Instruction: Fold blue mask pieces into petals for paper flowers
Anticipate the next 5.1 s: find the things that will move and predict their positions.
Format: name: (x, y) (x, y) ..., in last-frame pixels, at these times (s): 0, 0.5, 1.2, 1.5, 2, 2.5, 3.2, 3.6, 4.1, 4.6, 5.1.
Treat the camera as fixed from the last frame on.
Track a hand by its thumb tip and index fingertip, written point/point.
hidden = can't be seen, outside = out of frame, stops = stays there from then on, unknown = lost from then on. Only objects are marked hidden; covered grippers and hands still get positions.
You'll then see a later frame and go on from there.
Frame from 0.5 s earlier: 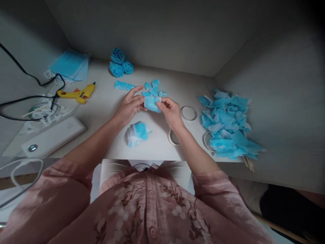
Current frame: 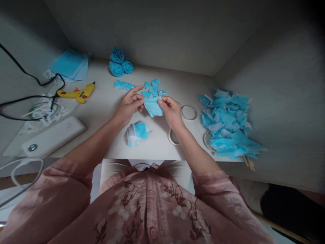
blue and white mask square: (153, 106) (152, 108) (151, 109) (154, 105) (153, 103) (147, 102) (148, 99) (149, 99) (149, 100) (148, 100) (155, 96)
left hand: (146, 101)/(144, 87) (144, 98)/(146, 90) (145, 103)/(146, 91) (139, 93)/(143, 95) (150, 99)/(152, 100) (145, 104)/(146, 96) (145, 102)/(146, 93) (146, 99)/(147, 94) (150, 105)/(149, 91) (149, 104)/(146, 90) (144, 94)/(138, 80)
right hand: (158, 99)/(156, 102) (155, 102)/(155, 104) (155, 102)/(154, 105) (158, 98)/(157, 102) (152, 105)/(150, 100) (153, 107)/(150, 99) (156, 104)/(155, 103) (157, 102)/(157, 104) (156, 102)/(157, 103) (155, 104)/(155, 93) (158, 101)/(157, 99)

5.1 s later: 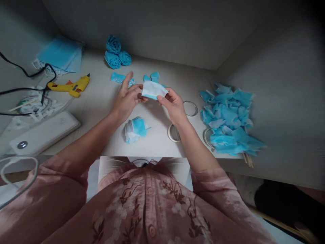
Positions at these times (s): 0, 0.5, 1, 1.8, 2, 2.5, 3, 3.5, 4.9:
blue and white mask square: (154, 91) (149, 92) (148, 93) (149, 93) (149, 93) (149, 94) (143, 106) (142, 110) (142, 110)
thin white tape roll: (190, 108) (190, 108) (190, 108) (190, 108) (190, 108) (190, 108) (190, 108) (184, 102) (147, 85)
white-handled scissors: (174, 132) (174, 132) (174, 132) (174, 132) (174, 132) (174, 132) (174, 132) (174, 132) (176, 119)
left hand: (142, 88)/(136, 73) (150, 97)/(148, 102) (148, 96)/(146, 101) (148, 95)/(145, 102) (146, 90)/(144, 99) (147, 96)/(146, 98) (142, 101)/(144, 96) (145, 97)/(150, 87) (137, 78)/(143, 93)
right hand: (157, 96)/(156, 94) (154, 97)/(153, 95) (162, 91)/(159, 88) (148, 101)/(153, 84) (147, 103)/(152, 84) (147, 102)/(150, 86) (188, 100)/(184, 95) (184, 110)/(182, 110) (173, 128)/(165, 114)

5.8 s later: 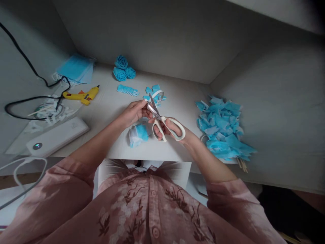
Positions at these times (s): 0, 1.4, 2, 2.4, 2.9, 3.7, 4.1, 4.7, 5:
thin white tape roll: (156, 98) (158, 106) (156, 103) (159, 104) (161, 104) (160, 111) (160, 110) (160, 113) (155, 113)
white-handled scissors: (161, 122) (148, 135) (164, 128) (164, 126) (166, 126) (166, 130) (165, 131) (160, 134) (163, 138)
left hand: (148, 98)/(151, 109) (153, 108)/(150, 115) (148, 99)/(150, 114) (151, 105)/(151, 116) (152, 111)/(153, 118) (155, 116)/(152, 120) (155, 115)/(152, 119) (156, 115)/(154, 119) (149, 111)/(155, 125)
right hand: (167, 119)/(151, 126) (144, 148)/(140, 135) (169, 129)/(153, 131) (168, 126)/(151, 130) (173, 120)/(153, 129) (170, 127)/(154, 133) (164, 130)/(152, 135) (155, 143)/(150, 134) (161, 145)/(152, 141)

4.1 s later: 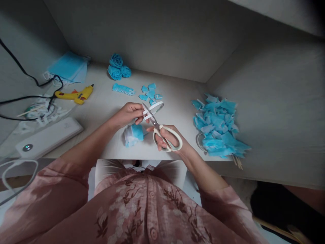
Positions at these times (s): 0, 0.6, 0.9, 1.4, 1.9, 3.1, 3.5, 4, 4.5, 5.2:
thin white tape roll: (155, 109) (155, 112) (149, 112) (144, 109) (154, 106) (159, 112) (160, 109) (150, 114) (150, 105) (153, 107)
white-handled scissors: (160, 130) (156, 133) (158, 137) (154, 153) (170, 132) (163, 128) (165, 131) (157, 137) (164, 137) (167, 131)
left hand: (149, 114)/(147, 117) (151, 113)/(149, 118) (143, 109)/(150, 124) (148, 105)/(149, 114) (149, 113)/(151, 113) (152, 118)/(149, 121) (146, 107)/(151, 119) (148, 120)/(150, 127) (145, 99)/(149, 111) (147, 106)/(152, 113)
right hand: (158, 129)/(147, 134) (150, 142)/(145, 133) (156, 144)/(147, 141) (149, 171)/(142, 151) (175, 131)/(158, 135) (169, 123)/(151, 133) (172, 124)/(154, 139) (156, 138)/(149, 144) (161, 150)/(150, 139) (173, 130)/(157, 137)

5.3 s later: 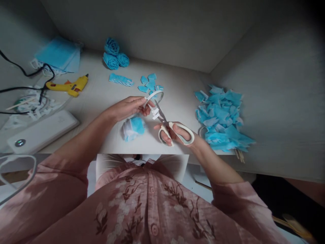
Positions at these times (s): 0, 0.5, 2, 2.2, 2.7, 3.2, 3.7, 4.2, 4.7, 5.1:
thin white tape roll: (154, 99) (159, 103) (149, 107) (151, 108) (163, 96) (171, 108) (179, 119) (172, 101) stops
white-handled scissors: (168, 125) (165, 124) (164, 135) (165, 136) (165, 152) (199, 130) (170, 138) (171, 136) (170, 128) (173, 130)
left hand: (148, 98)/(152, 106) (151, 107)/(151, 115) (147, 108)/(150, 117) (151, 114)/(151, 118) (165, 100)/(163, 104) unknown
right hand: (173, 124)/(156, 131) (172, 121)/(153, 130) (169, 137)/(156, 142) (168, 139)/(157, 143) (160, 163)/(159, 150) (205, 131)/(192, 122) (187, 130)/(175, 131) (180, 104)/(175, 104) (179, 106)/(174, 103) (179, 131)/(171, 123)

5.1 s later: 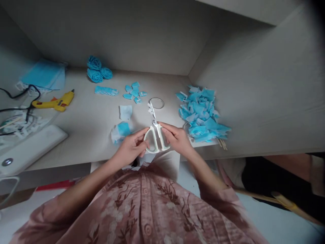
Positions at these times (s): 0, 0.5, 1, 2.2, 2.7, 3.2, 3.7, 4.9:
blue and white mask square: (126, 112) (126, 112) (126, 112) (116, 102) (123, 99) (124, 101) (124, 100) (121, 99)
white-handled scissors: (155, 129) (160, 116) (156, 116) (152, 124) stops
left hand: (150, 141)/(153, 127) (132, 111)/(134, 107) (113, 92)/(114, 95) (122, 103)/(121, 92) (126, 106)/(125, 98) (128, 109)/(126, 100) (127, 106)/(126, 97) (126, 105)/(125, 97)
right hand: (160, 129)/(154, 124) (167, 116)/(162, 115) (157, 109)/(154, 109) (123, 100)/(123, 101) (129, 100)/(129, 100) (130, 99)/(129, 102) (133, 97)/(130, 100) (132, 102)/(130, 94)

